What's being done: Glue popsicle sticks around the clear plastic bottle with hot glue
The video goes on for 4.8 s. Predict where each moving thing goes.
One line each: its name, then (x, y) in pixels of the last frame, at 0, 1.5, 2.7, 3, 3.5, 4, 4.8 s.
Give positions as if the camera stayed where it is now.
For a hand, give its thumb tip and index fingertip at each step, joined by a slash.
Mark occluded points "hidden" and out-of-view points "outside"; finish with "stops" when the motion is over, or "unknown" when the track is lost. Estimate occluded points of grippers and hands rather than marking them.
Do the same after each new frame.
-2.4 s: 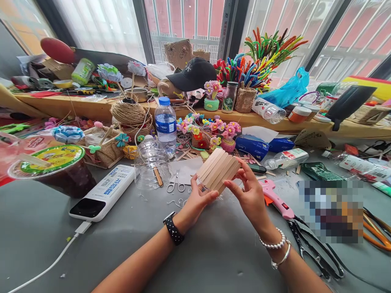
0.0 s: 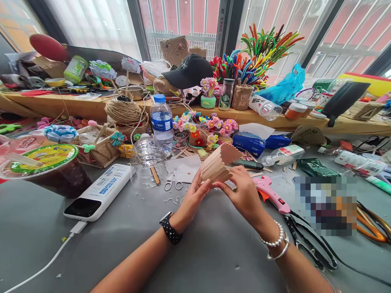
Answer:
clear plastic bottle section covered with popsicle sticks: (219, 165) (219, 170) (213, 178) (210, 178) (208, 185) stops
left hand: (208, 180)/(206, 165) (208, 188)/(200, 165) (200, 180)/(198, 162) (204, 189)/(196, 162) (203, 189)/(193, 162) (207, 190)/(192, 162) (216, 199)/(190, 161)
right hand: (216, 183)/(219, 182) (216, 186)/(216, 192) (210, 190)/(214, 188) (210, 188)/(210, 190) (219, 194)/(214, 187) (216, 161)/(216, 162) (209, 159)/(208, 154)

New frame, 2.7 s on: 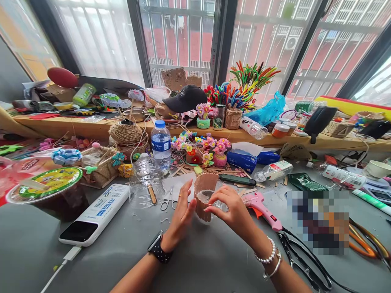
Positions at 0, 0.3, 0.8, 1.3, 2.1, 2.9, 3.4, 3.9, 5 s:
clear plastic bottle section covered with popsicle sticks: (209, 196) (206, 196) (204, 203) (205, 203) (204, 202) (203, 202) (203, 206) (203, 209) (201, 205)
wooden popsicle stick: hidden hidden hidden hidden hidden (213, 167) (225, 190) (208, 218) (207, 213)
left hand: (196, 199)/(195, 180) (201, 208)/(193, 180) (199, 207)/(191, 181) (203, 208)/(190, 181) (212, 218)/(188, 179) (213, 218)/(188, 179) (206, 208)/(185, 179) (197, 201)/(188, 181) (195, 196)/(185, 182)
right hand: (206, 209)/(210, 206) (206, 206)/(206, 209) (214, 212)/(210, 206) (213, 178)/(212, 179) (206, 176)/(205, 172) (222, 166)/(223, 167) (235, 172)/(236, 171) (207, 193)/(211, 191) (205, 188)/(205, 186)

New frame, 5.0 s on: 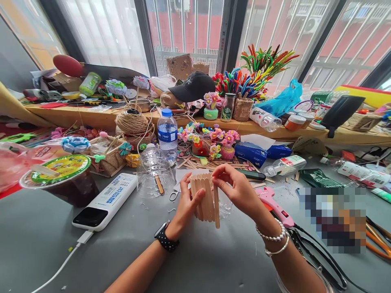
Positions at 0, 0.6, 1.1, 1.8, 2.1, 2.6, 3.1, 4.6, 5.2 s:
clear plastic bottle section covered with popsicle sticks: (208, 196) (212, 194) (212, 194) (211, 192) (210, 188) (222, 204) (221, 201) (218, 196) (213, 191)
wooden popsicle stick: (216, 205) (220, 196) (219, 195) (219, 193) (234, 179) (231, 165) (218, 165) hidden hidden
wooden popsicle stick: hidden hidden hidden hidden hidden hidden hidden (208, 158) (240, 154)
left hand: (202, 187)/(192, 173) (210, 192)/(200, 174) (210, 190)/(203, 172) (219, 204)/(196, 171) (215, 199)/(195, 171) (226, 234)/(214, 180) (226, 230)/(211, 180) (221, 221)/(203, 176) (217, 207)/(196, 173)
right hand: (213, 179)/(213, 178) (221, 173)/(221, 170) (220, 172)/(219, 170) (219, 173)/(220, 171) (241, 160)/(245, 159) (244, 155)/(247, 158) (225, 165)/(225, 166) (217, 161)/(216, 163) (244, 162)/(241, 165)

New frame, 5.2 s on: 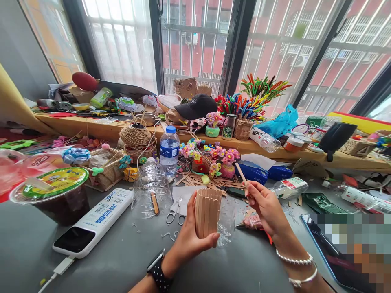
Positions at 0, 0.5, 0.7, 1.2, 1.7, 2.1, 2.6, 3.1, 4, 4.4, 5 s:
wooden popsicle stick: (242, 175) (238, 185) (239, 189) (246, 184) (239, 195) (226, 212) (218, 214) (217, 213) (222, 212) stops
left hand: (217, 233)/(196, 192) (216, 230)/(194, 192) (216, 230)/(195, 191) (217, 229)/(195, 191) (214, 220)/(193, 190) (215, 223)/(196, 191) (215, 223)/(197, 190) (216, 228)/(197, 190) (224, 242)/(204, 192) (223, 241)/(205, 192) unknown
right hand: (246, 184)/(243, 186) (237, 188)/(233, 191) (235, 188)/(237, 199) (242, 185)/(236, 190) (233, 197)/(228, 196) (225, 207)/(227, 214) (218, 209)/(222, 201) (219, 207)/(219, 188) (224, 203)/(224, 189) (224, 203)/(225, 190) (224, 204)/(222, 188)

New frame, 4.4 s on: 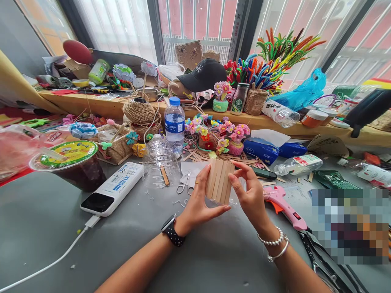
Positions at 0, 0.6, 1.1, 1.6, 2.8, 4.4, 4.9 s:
clear plastic bottle section covered with popsicle sticks: (220, 181) (220, 182) (220, 182) (220, 182) (220, 181) (235, 186) (237, 183)
wooden popsicle stick: (229, 184) (229, 185) (230, 184) (230, 184) (229, 184) (260, 184) (261, 185)
right hand: (232, 176)/(233, 164) (231, 177)/(230, 162) (231, 177)/(228, 162) (231, 177)/(228, 163) (230, 177)/(229, 163) (260, 168)/(249, 157) (265, 169)/(256, 158)

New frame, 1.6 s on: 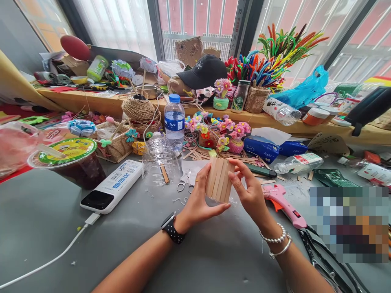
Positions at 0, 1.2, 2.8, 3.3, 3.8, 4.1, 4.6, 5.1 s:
clear plastic bottle section covered with popsicle sticks: (220, 180) (220, 179) (235, 184) (238, 181) (234, 176) (231, 171) (221, 172) (220, 172)
wooden popsicle stick: (230, 182) (229, 182) (260, 182) (262, 183) (250, 181) hidden hidden hidden
right hand: (232, 175)/(228, 161) (230, 175)/(230, 161) (261, 166)/(250, 155) (266, 167)/(256, 156) (254, 171)/(252, 156) (234, 183)/(229, 170) (216, 200)/(206, 196) (219, 193)/(217, 194)

